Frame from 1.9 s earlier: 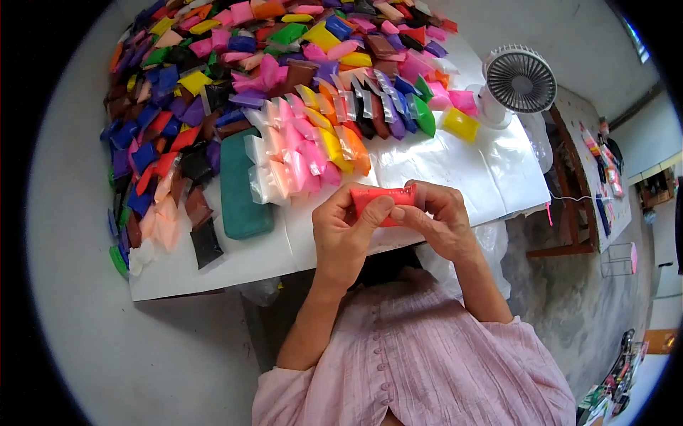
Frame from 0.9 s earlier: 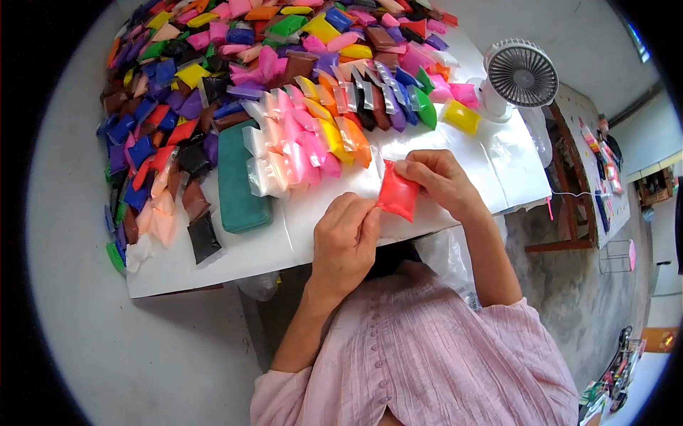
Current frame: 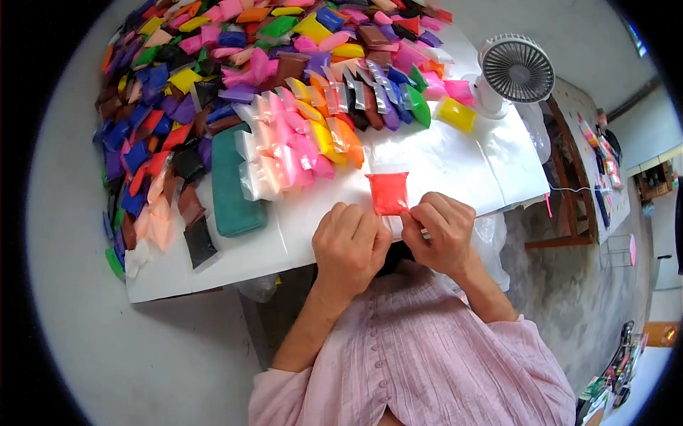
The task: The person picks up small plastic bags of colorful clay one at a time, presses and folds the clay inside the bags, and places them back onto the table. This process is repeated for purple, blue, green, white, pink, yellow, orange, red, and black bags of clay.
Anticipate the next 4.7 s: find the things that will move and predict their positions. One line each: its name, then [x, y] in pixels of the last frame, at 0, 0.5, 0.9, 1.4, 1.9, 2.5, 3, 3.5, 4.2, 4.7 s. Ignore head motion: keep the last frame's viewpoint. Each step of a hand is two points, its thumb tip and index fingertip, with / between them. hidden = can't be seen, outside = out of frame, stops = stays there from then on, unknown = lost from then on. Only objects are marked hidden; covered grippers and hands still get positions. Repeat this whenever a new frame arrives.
red clay bag: [388, 193] [407, 198] [396, 143] [365, 132] stops
black clay bag: [188, 163] [188, 163] [188, 163] [188, 163] [188, 163] [183, 163] [153, 155] [329, 191] [351, 202] [351, 207]
left hand: [373, 220]/[368, 230] [382, 229]/[382, 216] [354, 202]/[350, 186] [357, 206]/[353, 196] [344, 214]/[346, 204] [194, 174]/[186, 147] [147, 162]/[144, 144] [311, 214]/[309, 171] [347, 210]/[345, 201] [346, 205]/[345, 201]
right hand: [407, 215]/[421, 223] [416, 182]/[412, 209] [392, 162]/[401, 147] [380, 158]/[379, 125] [377, 157]/[379, 128] [393, 178]/[393, 161] [398, 180]/[397, 162] [337, 208]/[344, 180] [362, 206]/[368, 203] [367, 189]/[378, 204]

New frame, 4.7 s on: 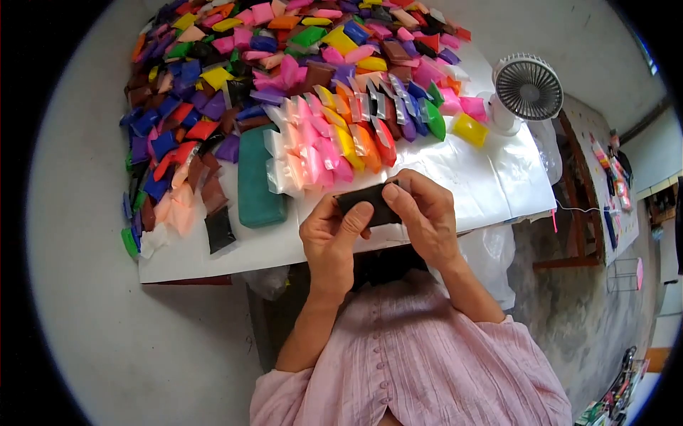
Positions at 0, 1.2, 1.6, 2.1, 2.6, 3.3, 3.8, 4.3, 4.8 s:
black clay bag: [368, 206] [394, 198] [398, 192] [396, 195] [385, 194] [403, 183] [412, 190] [414, 148] [395, 139]
left hand: [364, 202]/[363, 199] [377, 197]/[382, 212] [377, 198]/[380, 212] [372, 211]/[368, 212] [373, 210]/[367, 212] [384, 221]/[375, 210] [399, 204]/[396, 180] [397, 202]/[401, 192] [397, 203]/[401, 202]
right hand: [383, 189]/[392, 204] [392, 188]/[398, 206] [405, 174]/[397, 188] [412, 173]/[419, 189] [402, 213]/[415, 212] [418, 213]/[421, 210] [410, 206]/[419, 192] [409, 164]/[425, 158] [408, 164]/[410, 158]

